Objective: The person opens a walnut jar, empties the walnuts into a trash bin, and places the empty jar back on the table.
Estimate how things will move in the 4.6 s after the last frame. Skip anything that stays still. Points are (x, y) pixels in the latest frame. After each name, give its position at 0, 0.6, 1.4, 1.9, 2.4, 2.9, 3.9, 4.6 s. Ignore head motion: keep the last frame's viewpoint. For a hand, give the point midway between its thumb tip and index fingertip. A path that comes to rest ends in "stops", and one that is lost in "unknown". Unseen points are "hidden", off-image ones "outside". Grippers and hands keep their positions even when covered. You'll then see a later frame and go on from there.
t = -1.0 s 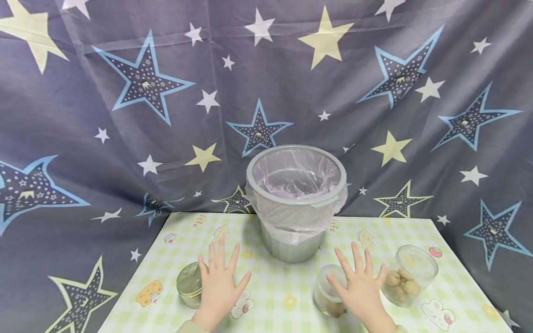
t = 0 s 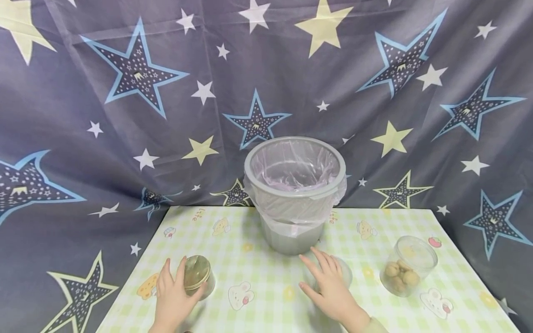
small clear walnut jar: (200, 280) (200, 280) (199, 280) (214, 278) (226, 274) (235, 272) (263, 273) (274, 275)
gold metal jar lid: (196, 271) (196, 271) (194, 271) (212, 268) (225, 263) (237, 261) (273, 269) (284, 272)
left hand: (191, 269) (183, 271) (189, 274) (208, 270) (219, 265) (230, 262) (262, 270) (271, 273)
right hand: (293, 267) (278, 276) (270, 276) (264, 273) (266, 261) (272, 259) (271, 262) (270, 268)

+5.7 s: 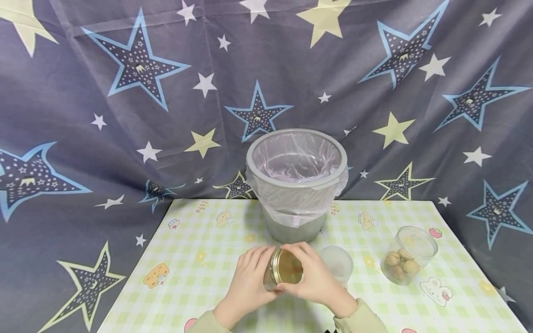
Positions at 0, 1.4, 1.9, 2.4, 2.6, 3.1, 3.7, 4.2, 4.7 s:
small clear walnut jar: (275, 269) (277, 278) (284, 266) (285, 266) (283, 267) (284, 266) (285, 269) (284, 270) (282, 279)
gold metal jar lid: (287, 267) (289, 276) (296, 260) (298, 262) (297, 264) (296, 262) (297, 264) (297, 266) (296, 276)
left hand: (273, 268) (275, 274) (283, 263) (285, 263) (285, 266) (283, 264) (281, 268) (280, 268) (282, 275)
right hand: (273, 265) (274, 274) (281, 252) (283, 254) (282, 258) (283, 256) (284, 260) (283, 262) (282, 274)

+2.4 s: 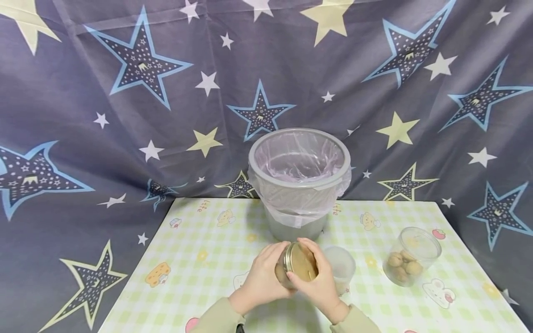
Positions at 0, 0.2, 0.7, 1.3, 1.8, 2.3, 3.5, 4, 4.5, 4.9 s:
small clear walnut jar: (287, 266) (286, 268) (286, 266) (287, 270) (286, 270) (284, 280) (285, 278) (283, 281) (280, 283) (281, 276)
gold metal jar lid: (301, 263) (299, 265) (299, 262) (299, 265) (299, 267) (298, 277) (298, 274) (297, 279) (294, 281) (293, 272)
left hand: (287, 264) (287, 266) (285, 265) (283, 268) (282, 269) (284, 275) (282, 276) (282, 278) (278, 279) (278, 274)
right hand: (285, 255) (284, 258) (285, 257) (286, 260) (285, 262) (284, 275) (285, 268) (283, 277) (281, 278) (282, 264)

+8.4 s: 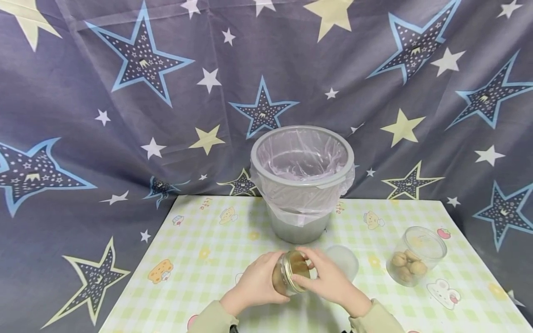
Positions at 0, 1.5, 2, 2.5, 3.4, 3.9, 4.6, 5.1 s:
small clear walnut jar: (283, 275) (285, 285) (283, 277) (281, 280) (274, 276) (257, 272) (223, 257) (214, 259)
gold metal jar lid: (297, 269) (302, 284) (300, 274) (300, 275) (301, 276) (302, 274) (291, 274) (273, 279)
left hand: (281, 274) (285, 282) (283, 276) (280, 278) (268, 276) (250, 270) (218, 257) (209, 257)
right hand: (286, 260) (290, 284) (286, 261) (283, 271) (282, 271) (289, 271) (278, 270) (260, 279)

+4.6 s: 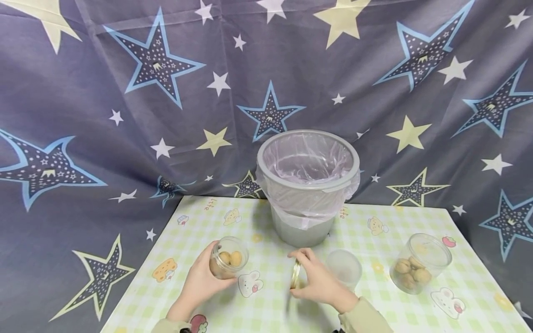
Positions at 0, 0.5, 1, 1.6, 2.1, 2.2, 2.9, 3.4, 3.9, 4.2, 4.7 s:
small clear walnut jar: (227, 258) (218, 259) (214, 261) (217, 263) (218, 264) (219, 264) (222, 265) stops
gold metal jar lid: (296, 276) (277, 281) (267, 289) (272, 288) (274, 292) stops
left hand: (223, 257) (214, 257) (209, 259) (212, 260) (213, 261) stops
right hand: (282, 273) (264, 281) (255, 285) (263, 284) (267, 291) (266, 292) (264, 286) (265, 271) (280, 246) (305, 222) (335, 179)

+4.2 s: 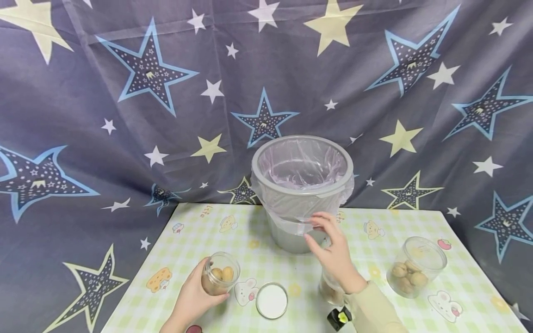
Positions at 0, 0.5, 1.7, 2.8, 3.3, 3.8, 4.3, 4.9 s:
small clear walnut jar: (220, 274) (221, 274) (220, 275) (222, 254) (222, 228) (243, 189) (257, 171) (265, 169)
left hand: (214, 272) (216, 272) (214, 273) (214, 254) (215, 227) (236, 192) (248, 172) (256, 166)
right hand: (300, 227) (328, 184) (330, 178) stops

